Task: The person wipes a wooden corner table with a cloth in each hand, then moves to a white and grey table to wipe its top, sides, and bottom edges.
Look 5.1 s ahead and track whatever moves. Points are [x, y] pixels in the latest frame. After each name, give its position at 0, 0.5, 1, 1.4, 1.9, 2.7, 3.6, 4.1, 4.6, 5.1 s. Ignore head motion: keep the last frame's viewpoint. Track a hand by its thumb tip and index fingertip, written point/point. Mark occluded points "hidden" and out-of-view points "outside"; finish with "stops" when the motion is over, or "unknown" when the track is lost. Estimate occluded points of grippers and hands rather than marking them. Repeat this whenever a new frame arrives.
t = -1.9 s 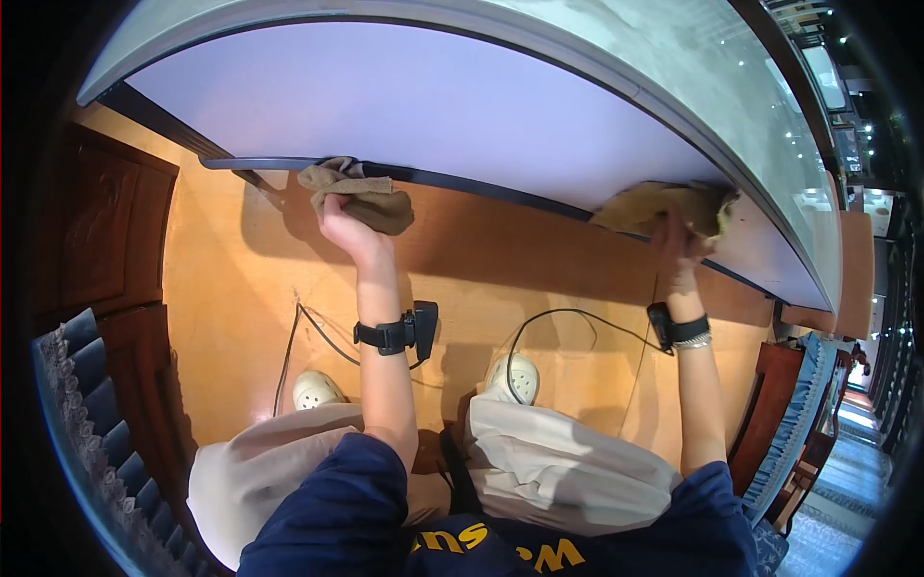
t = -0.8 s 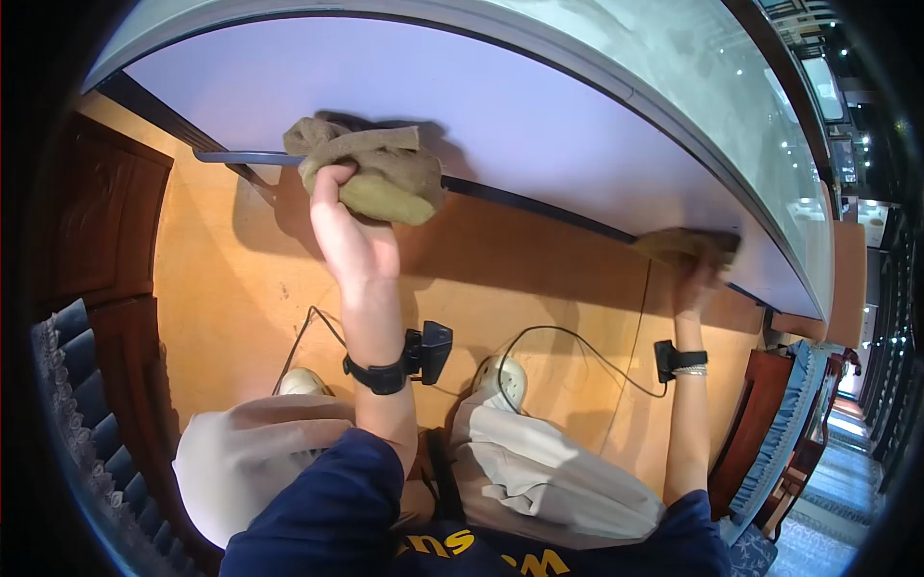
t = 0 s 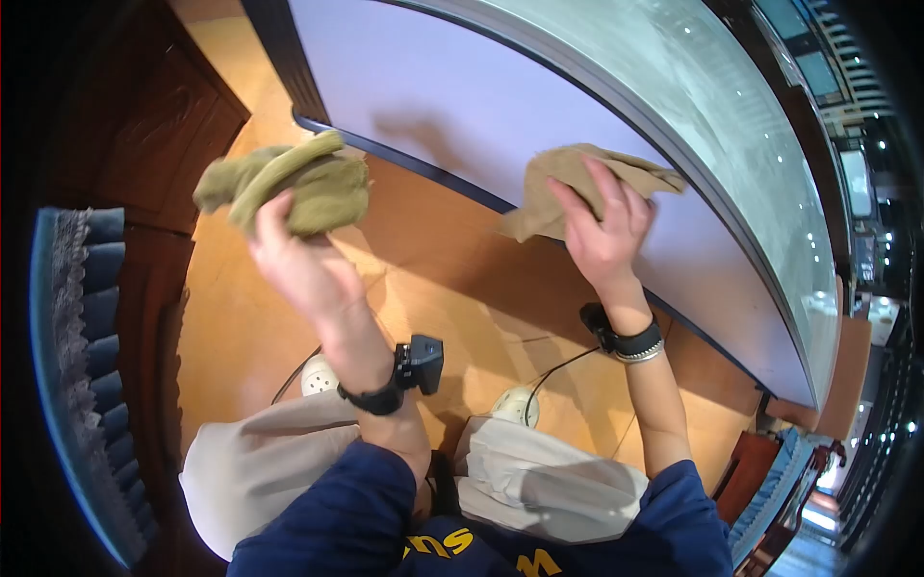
olive cloth with grey edge: [296, 185] [462, 97] [453, 148] [432, 152] [534, 200] [593, 176] [709, 198] outside outside outside
yellow-green cloth: [580, 188] [580, 215] [563, 231] [564, 240] [574, 243] hidden [555, 244] [630, 243] [593, 72] [783, 324]
left hand: [278, 188]/[263, 163] [511, 145]/[469, 98] [483, 175]/[442, 133] [465, 178]/[421, 149] [536, 230]/[498, 180] [596, 231]/[599, 180] [753, 262]/[775, 224] outside outside outside
right hand: [575, 200]/[559, 188] [559, 239]/[556, 231] [555, 249]/[554, 244] [548, 253]/[545, 247] [543, 263]/[540, 249] [546, 260]/[548, 242] [540, 259]/[539, 244] [636, 280]/[631, 248] [586, 84]/[596, 21] [803, 320]/[810, 293]

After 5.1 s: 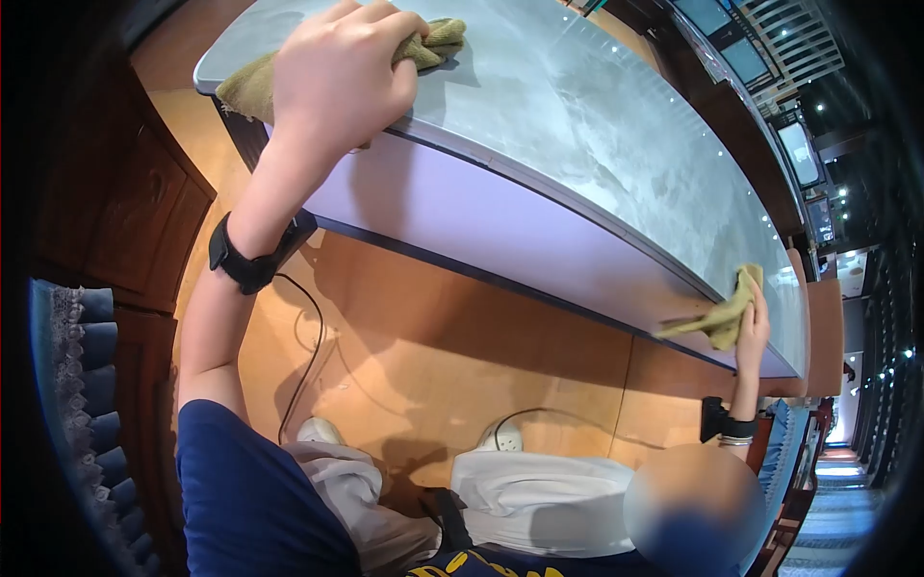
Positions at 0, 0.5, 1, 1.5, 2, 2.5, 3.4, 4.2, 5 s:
olive cloth with grey edge: [404, 50] [284, 81] [282, 86] [269, 86] [225, 88] [225, 90] [216, 119] [198, 82] [407, 190]
yellow-green cloth: [731, 313] [753, 286] [501, 113] [523, 141] [530, 144] [522, 141] [537, 139] [533, 137] [526, 140]
left hand: [388, 52]/[421, 29] [388, 53]/[407, 40] [394, 51]/[406, 42] [364, 36]/[377, 13] [204, 39]/[219, 28] [220, 48]/[234, 39] [194, 92]/[208, 73] [181, 94]/[187, 70] [418, 212]/[431, 209]
right hand: [749, 304]/[751, 279] [752, 259]/[749, 252] [532, 151]/[481, 98] [515, 179]/[491, 130] [506, 180]/[487, 136] [502, 177]/[483, 134] [494, 173]/[478, 139] [488, 176]/[473, 141] [483, 175]/[468, 148]

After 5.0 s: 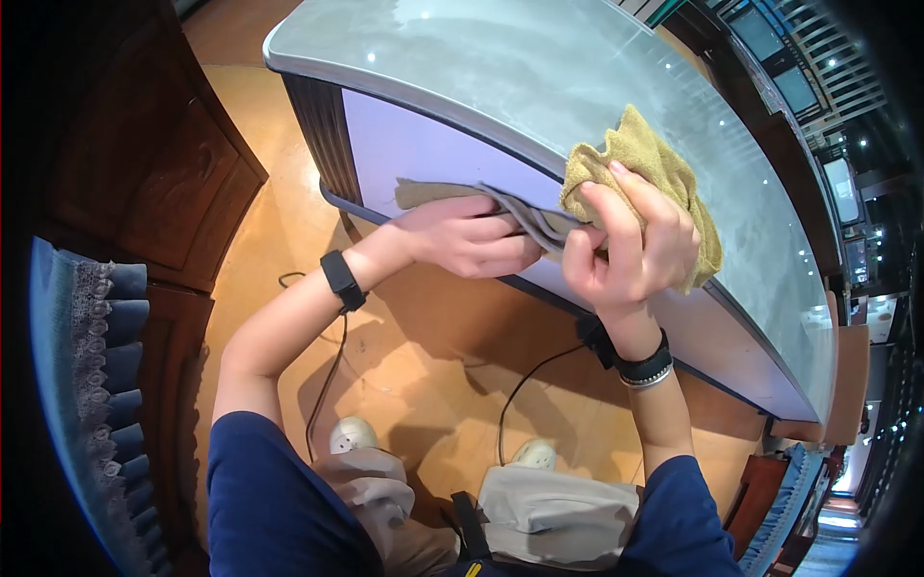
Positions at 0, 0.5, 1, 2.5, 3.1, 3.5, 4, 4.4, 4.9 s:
olive cloth with grey edge: [498, 209] [352, 126] [350, 136] [492, 282] [494, 284] [498, 281] [497, 286] [610, 251] [550, 248]
yellow-green cloth: [645, 188] [636, 196] [632, 198] [611, 330] [546, 298] [615, 266] [565, 309] [583, 317] [583, 316]
left hand: [506, 234]/[523, 234] [340, 143]/[371, 129] [336, 154]/[355, 130] [452, 314]/[488, 298] [451, 313]/[487, 300] [453, 313]/[489, 300] [456, 314]/[494, 297] [568, 280]/[614, 252] [506, 272]/[555, 243]
right hand: [596, 215]/[586, 184] [607, 212]/[579, 201] [612, 213]/[583, 195] [598, 346]/[585, 326] [545, 322]/[533, 309] [608, 285]/[600, 264] [569, 333]/[551, 317] [578, 341]/[565, 326] [575, 341]/[564, 325]

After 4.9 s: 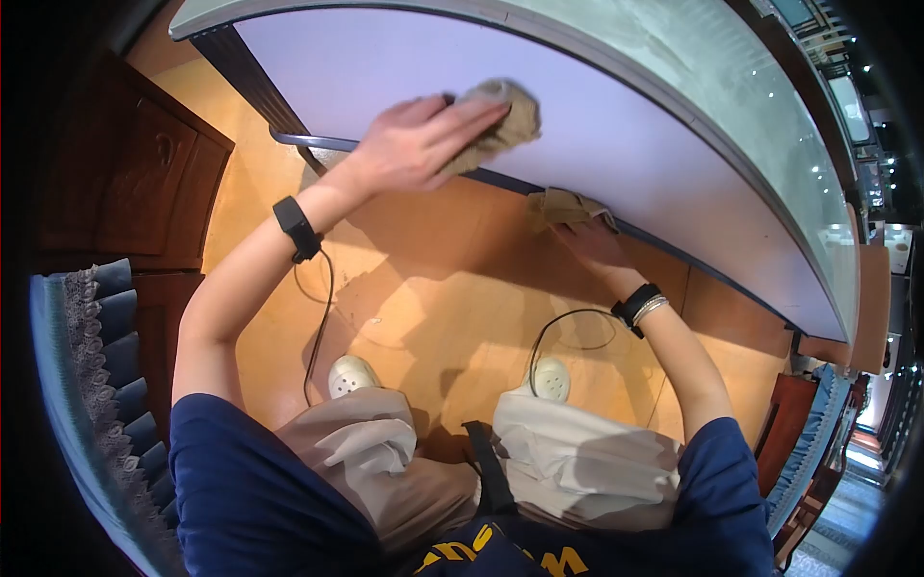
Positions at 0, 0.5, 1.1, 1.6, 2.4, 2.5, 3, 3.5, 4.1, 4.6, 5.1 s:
olive cloth with grey edge: [498, 121] [512, 118] [509, 132] [499, 156] [512, 130] [510, 140] [517, 90] [496, 148] [554, 91] [490, 167] [485, 174]
yellow-green cloth: [572, 209] [569, 211] [569, 210] [570, 210] [567, 211] [567, 209] [569, 197] [542, 178] [656, 189] [607, 211] [518, 320]
left hand: [456, 159]/[498, 111] [477, 149]/[516, 114] [470, 160]/[519, 127] [471, 174]/[511, 148] [472, 160]/[520, 128] [475, 171]/[519, 141] [481, 122]/[521, 82] [481, 175]/[501, 161] [516, 112]/[555, 103] [471, 175]/[495, 172] [467, 200]/[484, 184]
right hand: [568, 238]/[552, 221] [564, 238]/[549, 219] [564, 238]/[548, 219] [565, 240]/[548, 219] [564, 237]/[545, 217] [563, 236]/[544, 216] [560, 214]/[545, 202] [527, 191]/[522, 185] [648, 185]/[645, 185] [588, 227]/[580, 215] [561, 292]/[573, 294]

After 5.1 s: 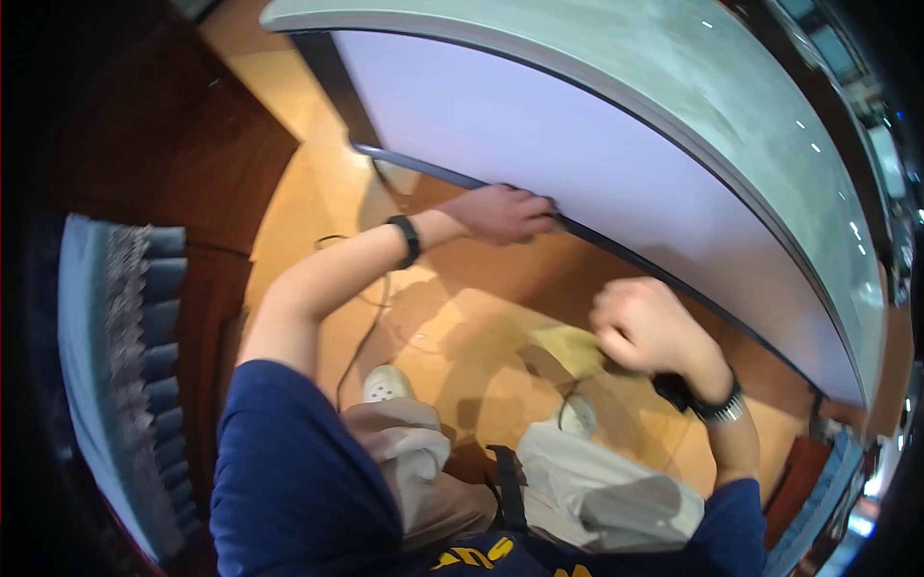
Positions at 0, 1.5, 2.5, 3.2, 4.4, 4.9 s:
olive cloth with grey edge: [549, 213] [545, 222] [546, 215] [546, 220] [541, 224] [651, 142]
yellow-green cloth: [566, 352] [715, 426] [693, 442] [724, 347] [754, 403] [845, 236]
left hand: [529, 236]/[546, 222] [527, 238]/[543, 226] [525, 242]/[546, 226] [518, 245]/[545, 227] [521, 245]/[542, 235] [614, 169]/[655, 138]
right hand: [608, 331]/[618, 334] [720, 444]/[744, 372] [705, 430]/[728, 357] [781, 424]/[809, 378] [723, 509]/[750, 517] unknown

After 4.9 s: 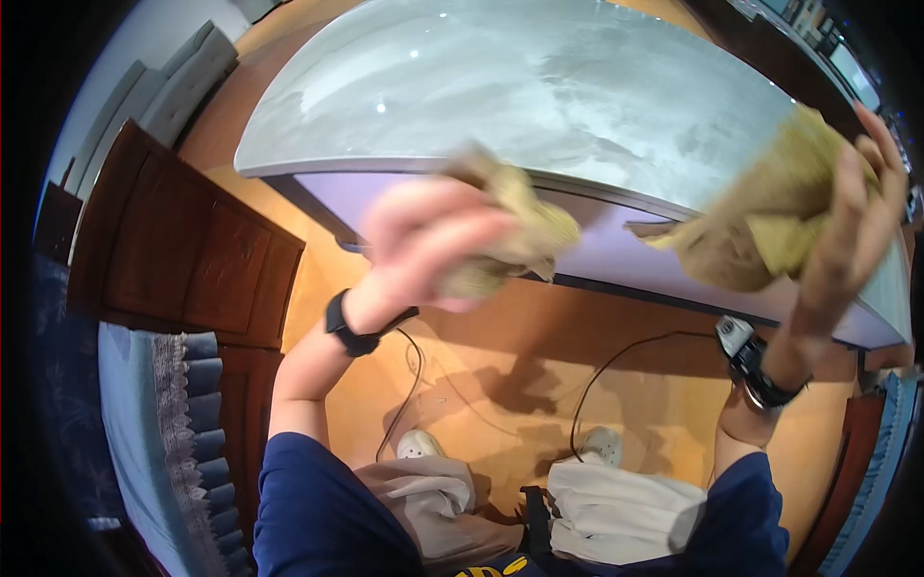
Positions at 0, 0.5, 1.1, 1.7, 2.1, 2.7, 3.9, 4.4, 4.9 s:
olive cloth with grey edge: [505, 219] [487, 126] [422, 146] [422, 129] [423, 152] [425, 142] [421, 162] [509, 120] [531, 205]
yellow-green cloth: [765, 209] [685, 160] [666, 178] [642, 159] [696, 213] [829, 292] [790, 271] stops
left hand: [485, 252]/[500, 219] [477, 139]/[497, 92] [400, 125]/[413, 86] [414, 93]/[435, 66] [416, 114]/[452, 80] [402, 109]/[442, 79] [413, 104]/[443, 69] [498, 131]/[498, 100] [593, 225]/[594, 197]
right hand: [843, 151]/[844, 109] [640, 159]/[653, 134] [660, 150]/[644, 131] [614, 153]/[604, 138] [711, 220]/[700, 181] [851, 248]/[845, 234] [821, 268]/[819, 240] stops

